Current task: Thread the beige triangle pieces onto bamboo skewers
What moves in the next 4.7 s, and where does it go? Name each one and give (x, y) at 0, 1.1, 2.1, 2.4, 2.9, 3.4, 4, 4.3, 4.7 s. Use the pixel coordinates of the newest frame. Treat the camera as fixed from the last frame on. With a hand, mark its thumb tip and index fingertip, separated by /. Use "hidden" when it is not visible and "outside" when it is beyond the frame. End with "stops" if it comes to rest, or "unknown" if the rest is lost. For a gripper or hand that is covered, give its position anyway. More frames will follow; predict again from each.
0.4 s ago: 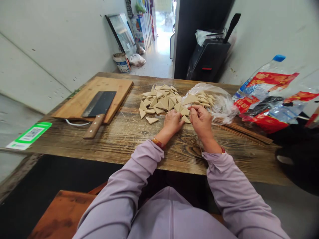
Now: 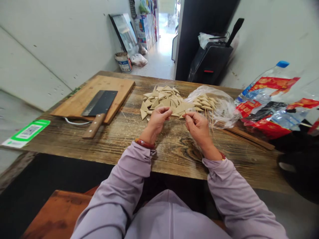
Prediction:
left hand: (175, 112)/(172, 112) (167, 104)/(164, 107) (169, 105)/(165, 107) (171, 107)/(167, 108) (171, 106)/(169, 108) (171, 104)/(170, 109) (175, 108)/(172, 112) (176, 108)/(173, 114) (179, 110)/(176, 116)

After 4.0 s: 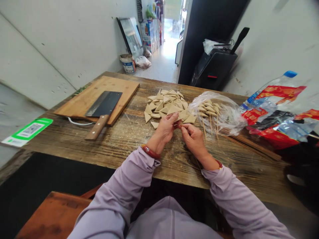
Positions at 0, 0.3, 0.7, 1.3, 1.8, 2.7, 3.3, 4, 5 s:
beige triangle piece: (178, 116) (180, 115) (183, 115) (182, 115) (171, 110) (174, 112) (174, 112) (175, 113) (179, 115)
left hand: (181, 113)/(178, 117) (183, 113)/(179, 118) (185, 115)/(182, 121) (184, 116)/(182, 121) (169, 104)/(169, 110) (175, 108)/(172, 116) (168, 105)/(173, 111) (177, 109)/(175, 115) (184, 116)/(181, 117)

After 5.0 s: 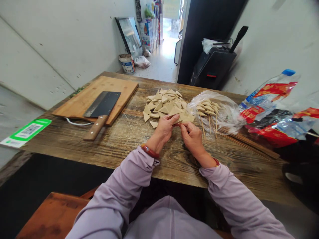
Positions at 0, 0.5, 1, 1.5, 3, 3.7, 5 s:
bamboo skewer with beige triangles: (181, 119) (183, 119) (178, 122) (178, 123) (180, 117) (178, 118) (175, 123)
beige triangle piece: (177, 115) (180, 115) (174, 113) (176, 114) (177, 112) (176, 112) (167, 111)
left hand: (183, 115)/(179, 117) (184, 117)/(181, 119) (175, 109)/(173, 114) (177, 111)/(175, 116) (181, 114)/(177, 116) (178, 112)/(173, 115) (164, 105)/(165, 111)

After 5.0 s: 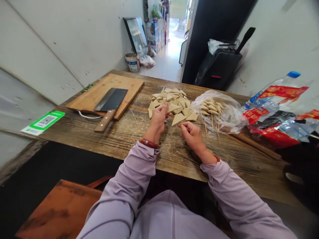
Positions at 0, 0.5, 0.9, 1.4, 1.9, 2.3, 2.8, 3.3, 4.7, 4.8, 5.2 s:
bamboo skewer with beige triangles: (178, 119) (179, 120) (179, 120) (180, 119) (181, 118) (186, 117) (187, 116) (190, 114) (179, 121) stops
left hand: (169, 102)/(170, 107) (173, 104)/(172, 110) (176, 106)/(174, 112) (177, 107)/(175, 115) (169, 103)/(171, 107) (164, 106)/(165, 108) (161, 116)/(163, 115) (169, 108)/(167, 107) (167, 100)/(168, 102) stops
right hand: (182, 126)/(179, 128) (181, 126)/(177, 125) (182, 125)/(178, 125) (182, 124)/(178, 126) (183, 124)/(179, 125) (187, 123)/(182, 122) (188, 122)/(184, 122) (190, 120)/(187, 120) (182, 127)/(178, 128) stops

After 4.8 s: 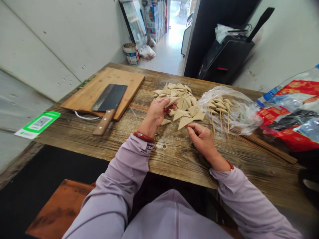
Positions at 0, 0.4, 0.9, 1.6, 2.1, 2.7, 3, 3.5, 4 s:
beige triangle piece: (171, 101) (172, 101) (172, 100) (175, 101) (176, 103) (179, 105) (179, 103) stops
left hand: (172, 98)/(173, 100) (172, 97)/(172, 100) (172, 97)/(172, 99) (176, 99)/(176, 102) (178, 101)/(178, 104) (180, 103)/(180, 105) (179, 101)/(177, 102) (179, 98)/(181, 104) (179, 98)/(181, 105)

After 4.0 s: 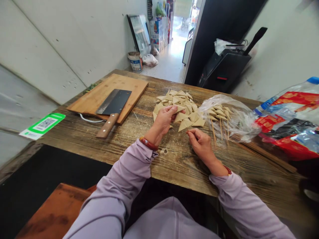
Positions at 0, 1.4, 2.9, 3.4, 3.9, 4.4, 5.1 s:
bamboo skewer with beige triangles: (185, 125) (184, 125) (187, 122) (241, 126) (239, 114) (236, 115) (239, 120)
bundle of bamboo skewers: (269, 156) (269, 156) (269, 156) (269, 156) (269, 156) (269, 156) (252, 143)
left hand: (181, 105)/(183, 112) (181, 105)/(184, 112) (185, 109)/(181, 103) stops
right hand: (189, 133)/(187, 136) (187, 131)/(186, 137) (190, 130)/(186, 131) (241, 131)/(236, 134) (242, 120)/(237, 121) (241, 123)/(238, 123) (252, 147)/(253, 139)

